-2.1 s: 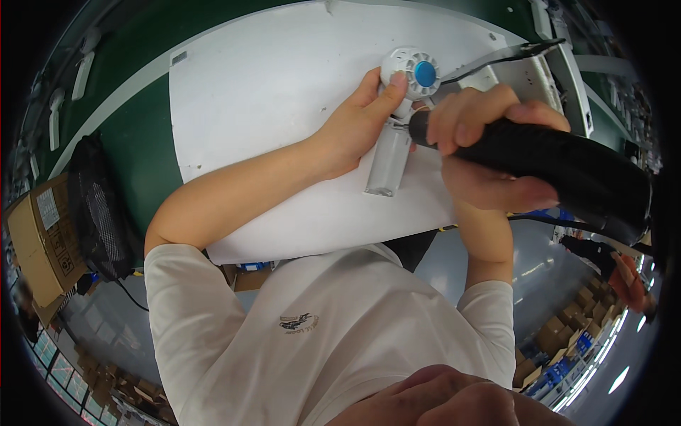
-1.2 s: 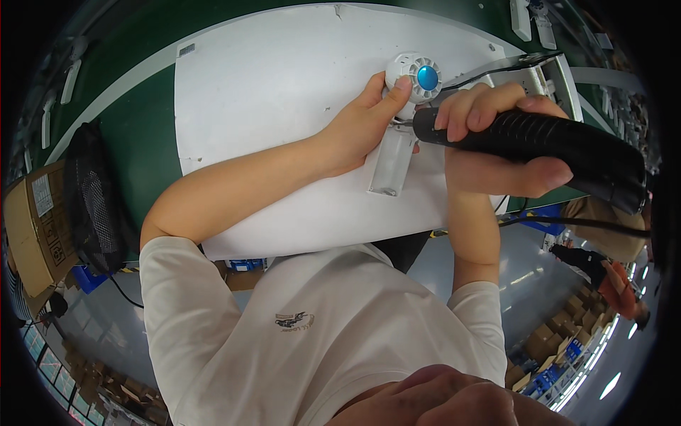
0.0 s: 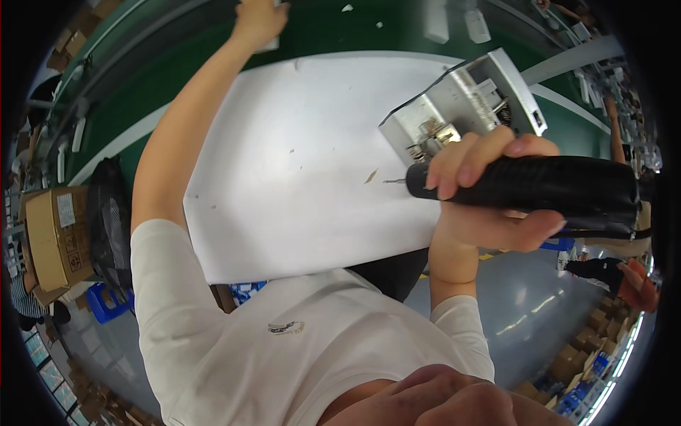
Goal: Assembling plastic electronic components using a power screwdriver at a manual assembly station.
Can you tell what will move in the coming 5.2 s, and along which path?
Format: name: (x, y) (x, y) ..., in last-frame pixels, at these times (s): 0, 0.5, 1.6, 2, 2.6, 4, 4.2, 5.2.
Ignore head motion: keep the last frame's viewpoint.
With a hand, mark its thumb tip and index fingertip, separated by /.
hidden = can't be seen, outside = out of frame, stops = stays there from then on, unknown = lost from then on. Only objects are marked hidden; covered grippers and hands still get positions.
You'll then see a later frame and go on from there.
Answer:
black power screwdriver: (527, 186) (542, 173) (489, 196) (463, 173) (513, 191) (482, 137) (476, 142) (477, 153)
white handheld fan with blue center: (268, 36) (87, 123) stops
white handheld fan with blue center: (436, 19) (430, 0) (342, 153) (314, 155) (303, 47) (139, 70) stops
left hand: (282, 12)/outside (419, 34)/(408, 20) (369, 130)/(368, 121) (359, 120)/(366, 115) (297, 44)/(275, 18) (361, 152)/(371, 124) (356, 159)/(367, 150) (353, 159)/(365, 153)
right hand: (564, 240)/(518, 146) (513, 203)/(495, 126) (544, 260)/(526, 157) (522, 229)/(487, 134) (528, 236)/(516, 156) (445, 149)/(452, 118) (445, 152)/(448, 118) (460, 168)/(449, 123)

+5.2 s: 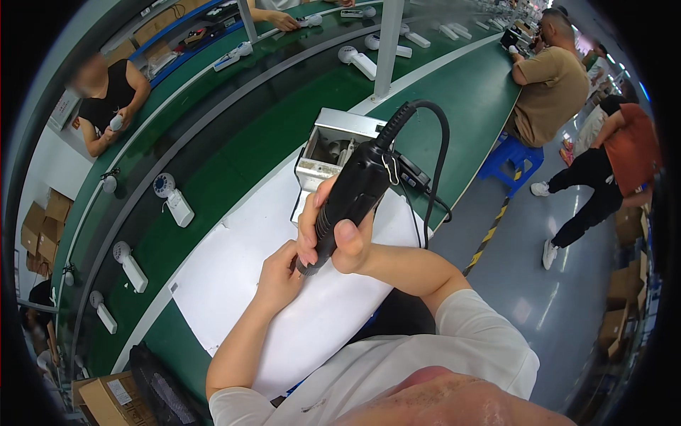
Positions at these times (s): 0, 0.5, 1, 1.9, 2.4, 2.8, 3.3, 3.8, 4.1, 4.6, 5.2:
black power screwdriver: (346, 202) (339, 210) (339, 211) (382, 198) (389, 194) (341, 241) (321, 222) (332, 222) (337, 211) (345, 231) (305, 220)
white handheld fan with blue center: (358, 62) (358, 62) (358, 62) (327, 83) (274, 158) (264, 268) (271, 271) (268, 270) (271, 269) (272, 269) (280, 271)
left hand: (305, 263)/(309, 253) (300, 268)/(304, 258) (299, 267)/(304, 257) (332, 106)/(329, 92) (246, 178)/(240, 165) (278, 234)/(302, 232) stops
right hand: (337, 225)/(316, 200) (322, 236)/(307, 209) (320, 240)/(305, 213) (347, 244)/(340, 198) (358, 241)/(350, 193) (398, 257)/(324, 201) (366, 217)/(302, 190) (401, 221)/(303, 200) (397, 188)/(307, 187) (412, 225)/(314, 199) (345, 204)/(286, 202)

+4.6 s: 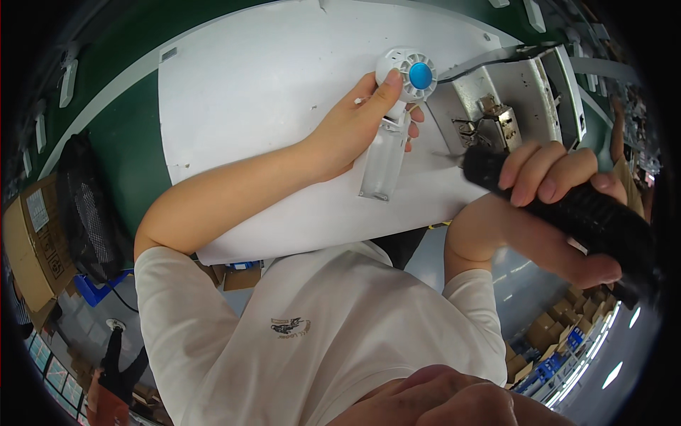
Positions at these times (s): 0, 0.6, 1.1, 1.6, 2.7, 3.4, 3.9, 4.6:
black power screwdriver: (564, 213) (518, 127) (586, 192) (526, 136) (589, 210) (583, 237) (540, 188) (579, 236)
white handheld fan with blue center: hidden hidden hidden hidden hidden (368, 59) (382, 117) outside
left hand: (394, 72)/(416, 94) (401, 77)/(413, 92) (399, 74)/(418, 96) (398, 74)/(411, 91) outside (379, 48)/(385, 38) (404, 100)/(394, 69) outside
right hand: (607, 296)/(611, 185) (577, 183)/(534, 91) (617, 279)/(618, 161) (588, 198)/(544, 93) (609, 278)/(611, 179) (597, 296)/(612, 221) (566, 275)/(567, 154) (576, 302)/(595, 208)

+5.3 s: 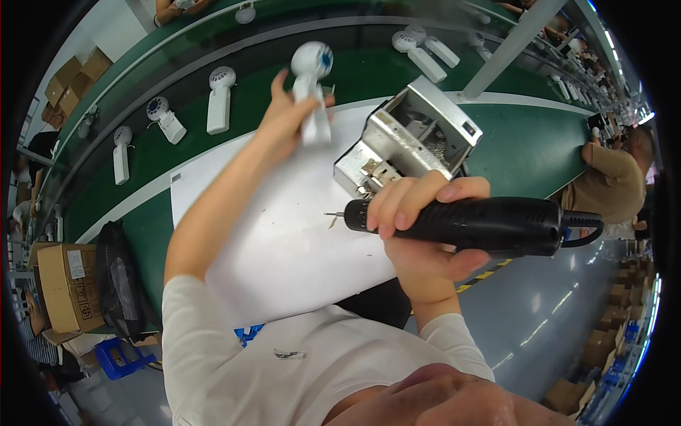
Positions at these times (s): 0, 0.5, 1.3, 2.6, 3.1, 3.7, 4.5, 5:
black power screwdriver: (458, 224) (380, 193) (358, 161) (345, 168) (426, 191) (397, 192) (441, 180) (377, 169)
white handheld fan with blue center: (313, 92) (262, 205) (267, 203) (284, 205) (109, 182) stops
white handheld fan with blue center: (419, 55) (419, 55) hidden hidden hidden (301, 198) (300, 198) (291, 201)
left hand: (322, 96)/(297, 76) (303, 170)/(322, 167) (305, 171)/(324, 168) (305, 169)/(321, 166) (310, 68)/(289, 57) (321, 173)/(325, 163) (322, 171)/(329, 163) (314, 169)/(327, 163)
right hand: (490, 282)/(455, 195) (447, 234)/(372, 156) (423, 184)/(335, 141) (403, 189)/(316, 149) (501, 230)/(412, 150) (482, 246)/(385, 155) (522, 241)/(443, 135) (457, 202)/(356, 139)

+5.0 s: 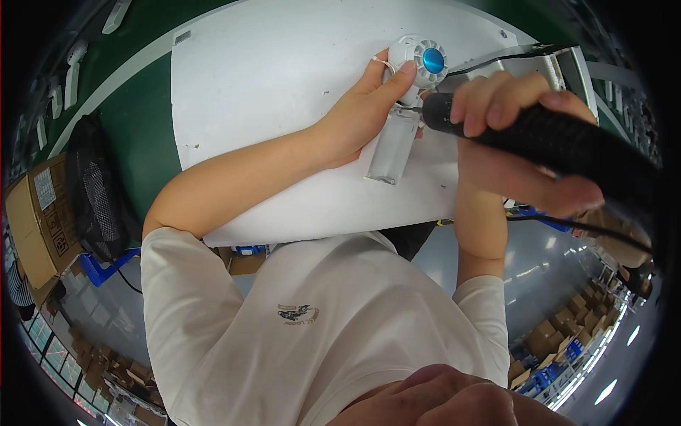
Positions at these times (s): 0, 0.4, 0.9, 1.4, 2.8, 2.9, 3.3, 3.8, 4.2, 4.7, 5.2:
black power screwdriver: (548, 141) (543, 138) (538, 132) (596, 208) (521, 121) (527, 125) (568, 191) (534, 125) (569, 171) (550, 154) (536, 130)
white handheld fan with blue center: (403, 109) (402, 112) (398, 113) (176, 10) (107, 37) stops
white handheld fan with blue center: hidden hidden hidden hidden (390, 105) (387, 106) (396, 102) (383, 101) (410, 99) (404, 105) (384, 113)
right hand: (593, 233)/(562, 102) (593, 232)/(564, 107) (574, 221)/(521, 90) (605, 301)/(634, 199) (567, 207)/(519, 83) (575, 215)/(535, 94) (603, 290)/(602, 145) (579, 194)/(530, 84) (600, 264)/(584, 124) (598, 247)/(568, 112) (543, 221)/(476, 79)

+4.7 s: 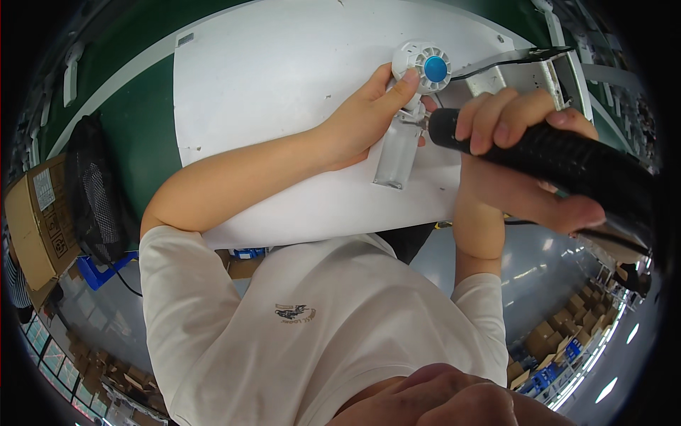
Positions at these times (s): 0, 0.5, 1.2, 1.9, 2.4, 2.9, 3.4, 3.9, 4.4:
black power screwdriver: (548, 158) (535, 136) (600, 210) (565, 206) (521, 131) (590, 222) (526, 147) (533, 150) (549, 184)
white handheld fan with blue center: (409, 115) (390, 124) outside stops
white handheld fan with blue center: hidden hidden (521, 2) (396, 101) (393, 112) (399, 114) stops
left hand: (416, 73)/(425, 77) (405, 75)/(414, 78) (510, 7)/outside (397, 52)/(403, 61) (393, 74)/(412, 81) (404, 73)/(408, 73) (396, 72)/(408, 80) (397, 71)/(415, 83) (392, 69)/(413, 87)
right hand: (597, 246)/(566, 117) (543, 223)/(476, 87) (611, 291)/(615, 179) (596, 303)/(621, 199) (577, 209)/(547, 95) (604, 306)/(613, 171) (590, 239)/(554, 107) (599, 242)/(563, 109) (606, 268)/(574, 131)

